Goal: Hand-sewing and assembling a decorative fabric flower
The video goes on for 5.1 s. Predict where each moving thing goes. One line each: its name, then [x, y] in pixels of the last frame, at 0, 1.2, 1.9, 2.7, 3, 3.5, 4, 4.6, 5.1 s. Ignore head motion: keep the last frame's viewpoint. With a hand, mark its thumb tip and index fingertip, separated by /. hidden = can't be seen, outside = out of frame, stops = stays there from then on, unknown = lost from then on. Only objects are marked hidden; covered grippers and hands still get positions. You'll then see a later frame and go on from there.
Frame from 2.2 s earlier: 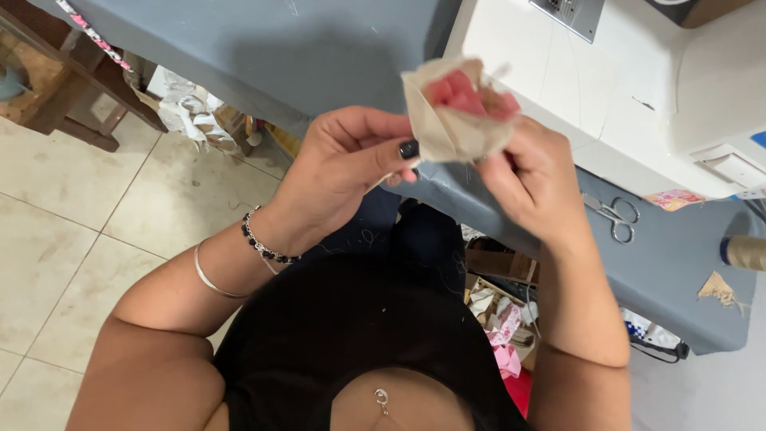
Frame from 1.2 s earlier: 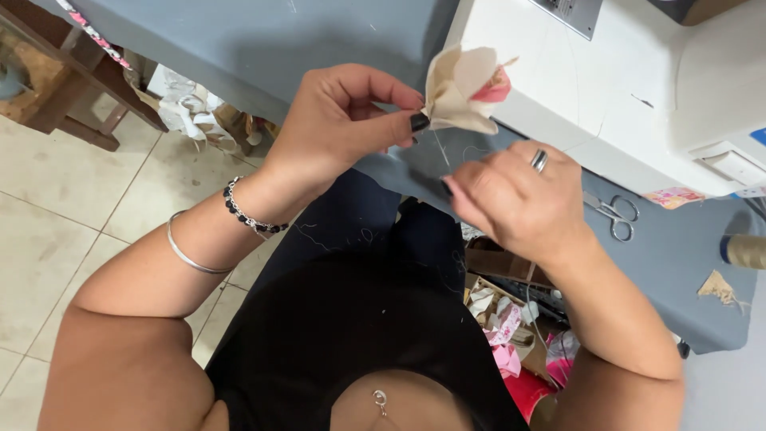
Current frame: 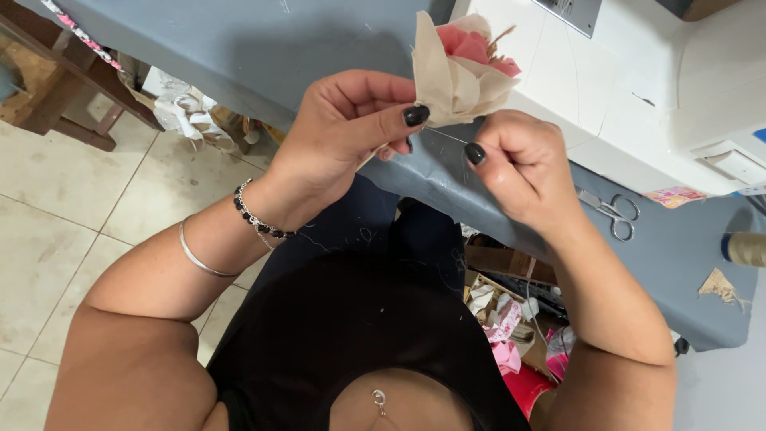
cream and pink fabric flower on a stick: [458, 79] [452, 89] [466, 116] [456, 103] [450, 100] [443, 99] [419, 100] [403, 196] [412, 204]
left hand: [417, 118]/[418, 97] [412, 126]/[416, 103] [420, 156]/[431, 134] [419, 149]/[425, 125] [413, 129]/[419, 126] [407, 140]/[418, 120] [393, 135]/[405, 126] [381, 189]/[373, 178] [380, 194]/[384, 182]
right hand: [473, 146]/[488, 170] [452, 170]/[465, 170] [463, 158]/[478, 161] [474, 142]/[481, 140] [470, 143]/[476, 136] [451, 139]/[467, 141] [449, 143]/[463, 134] [477, 172]/[449, 137] [446, 164]/[439, 161]

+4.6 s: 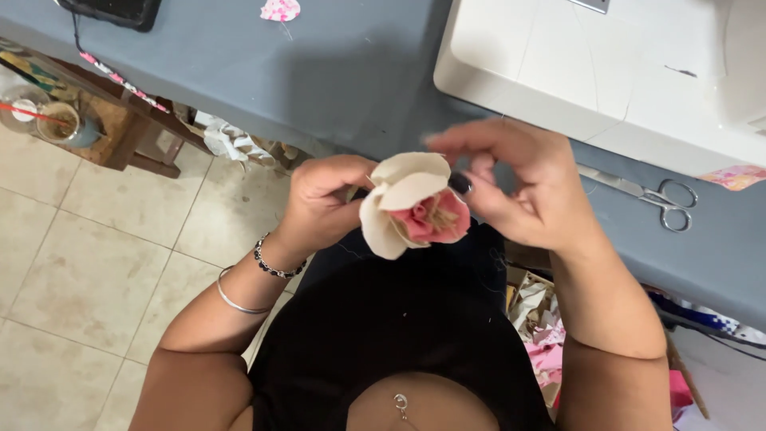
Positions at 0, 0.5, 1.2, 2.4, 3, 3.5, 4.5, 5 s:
cream and pink fabric flower on a stick: [410, 204] [416, 212] [319, 106] [176, 72] [227, 81] [221, 91] [435, 146] [540, 136]
silver scissors: [646, 195] [646, 195] [617, 189] [443, 216] [318, 228] [325, 230] [560, 197] [560, 197]
white sewing thread: hidden hidden [396, 125] [307, 78] [346, 69] [368, 50] hidden hidden
left hand: [388, 198]/[380, 188] [386, 204]/[390, 191] [324, 156]/[321, 137] [214, 132]/[209, 90] [250, 123]/[230, 101] [245, 132]/[223, 111] [428, 189]/[418, 155] [471, 220]/[474, 185]
right hand: [470, 175]/[442, 142] [447, 169]/[438, 166] [653, 234]/[643, 194] [442, 302]/[428, 275] [351, 287]/[333, 269] [345, 282]/[344, 272] [440, 241]/[443, 216] [476, 220]/[479, 204]

